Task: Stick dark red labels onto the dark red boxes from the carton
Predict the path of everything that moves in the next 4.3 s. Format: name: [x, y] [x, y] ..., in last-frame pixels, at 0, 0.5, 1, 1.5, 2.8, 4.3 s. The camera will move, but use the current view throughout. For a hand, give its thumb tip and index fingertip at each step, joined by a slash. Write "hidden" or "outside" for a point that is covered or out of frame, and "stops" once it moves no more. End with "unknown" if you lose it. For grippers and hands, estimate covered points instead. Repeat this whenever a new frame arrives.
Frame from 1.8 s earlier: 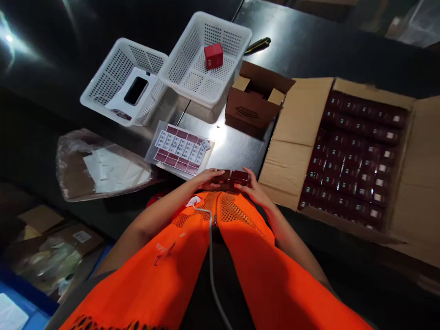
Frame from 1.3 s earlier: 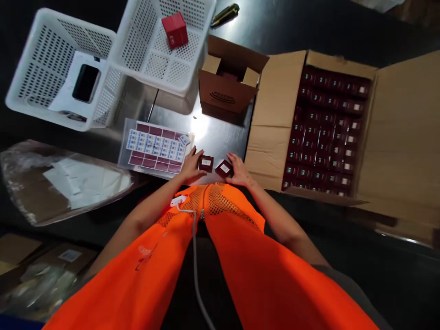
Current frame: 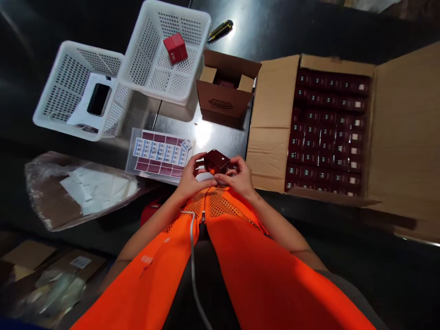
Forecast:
small dark red box: [217, 162] [216, 181] [219, 187] [218, 185] [215, 160] [214, 152]
left hand: [218, 182]/[206, 151] [223, 199]/[213, 172] [217, 199]/[211, 177] [215, 198]/[210, 176] [185, 192]/[184, 183] [160, 158]/[157, 149]
right hand: [215, 174]/[224, 165] [222, 189]/[219, 167] [221, 192]/[221, 173] [221, 193]/[220, 173] [215, 165]/[214, 156] [182, 162]/[185, 148]

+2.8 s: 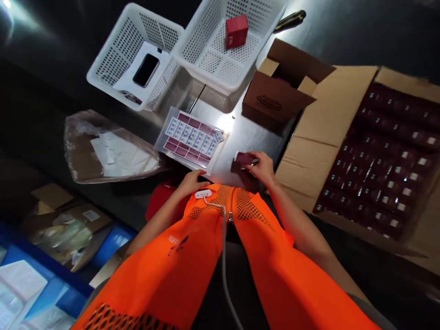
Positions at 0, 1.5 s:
small dark red box: [245, 159] [245, 150]
left hand: [208, 183]/[207, 174] [189, 143]/[188, 133]
right hand: [244, 164]/[245, 155] [208, 152]/[215, 139]

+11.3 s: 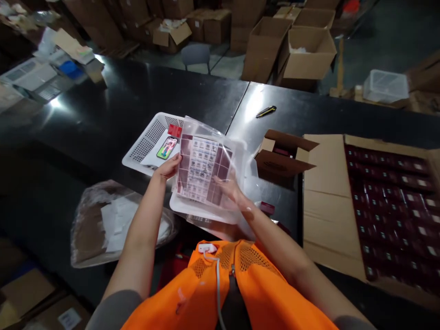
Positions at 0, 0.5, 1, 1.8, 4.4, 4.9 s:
clear plastic sleeve: [205, 163] [205, 166] [180, 162] [151, 150] hidden [232, 123]
dark red label sheet: [205, 171] [205, 172] [217, 180] [223, 181] stops
white and blue label sheet: [201, 169] [203, 170] [208, 176] stops
left hand: [184, 157]/[185, 154] [184, 158]/[185, 158] [174, 153]/[176, 155] [131, 144]/[140, 145] [163, 192]/[158, 190] [235, 185]/[229, 183]

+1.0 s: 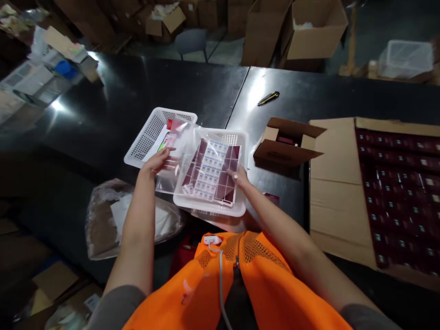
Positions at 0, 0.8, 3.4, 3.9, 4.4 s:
clear plastic sleeve: [181, 158] [150, 147] hidden [232, 113] [232, 113]
dark red label sheet: [219, 174] [224, 174] [224, 173] [226, 171] [228, 173]
left hand: [173, 149]/[176, 151] [128, 143]/[137, 143] [165, 189]/[160, 187] [237, 178]/[231, 176] [249, 176]/[235, 169]
right hand: [225, 169]/[225, 163] [215, 182]/[213, 170] unknown

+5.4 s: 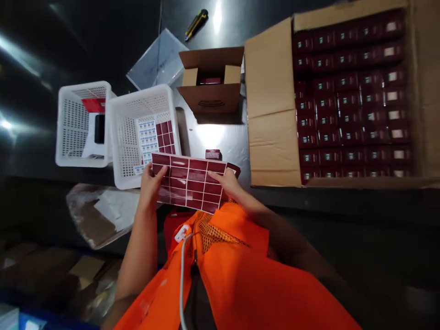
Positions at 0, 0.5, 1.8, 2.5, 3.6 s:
small dark red box: [214, 155] [214, 155] [232, 139] [227, 150] [226, 152]
dark red label sheet: [188, 182] [176, 181] [137, 183] [129, 190] [128, 194]
left hand: [167, 166]/[158, 163] [160, 167]/[157, 166] [76, 166]/[75, 158] [67, 174]/[69, 162] [66, 177]/[63, 166]
right hand: [207, 172]/[208, 168] [218, 164]/[222, 149] [218, 152]/[227, 120] [212, 163]/[221, 128] [211, 164]/[221, 132]

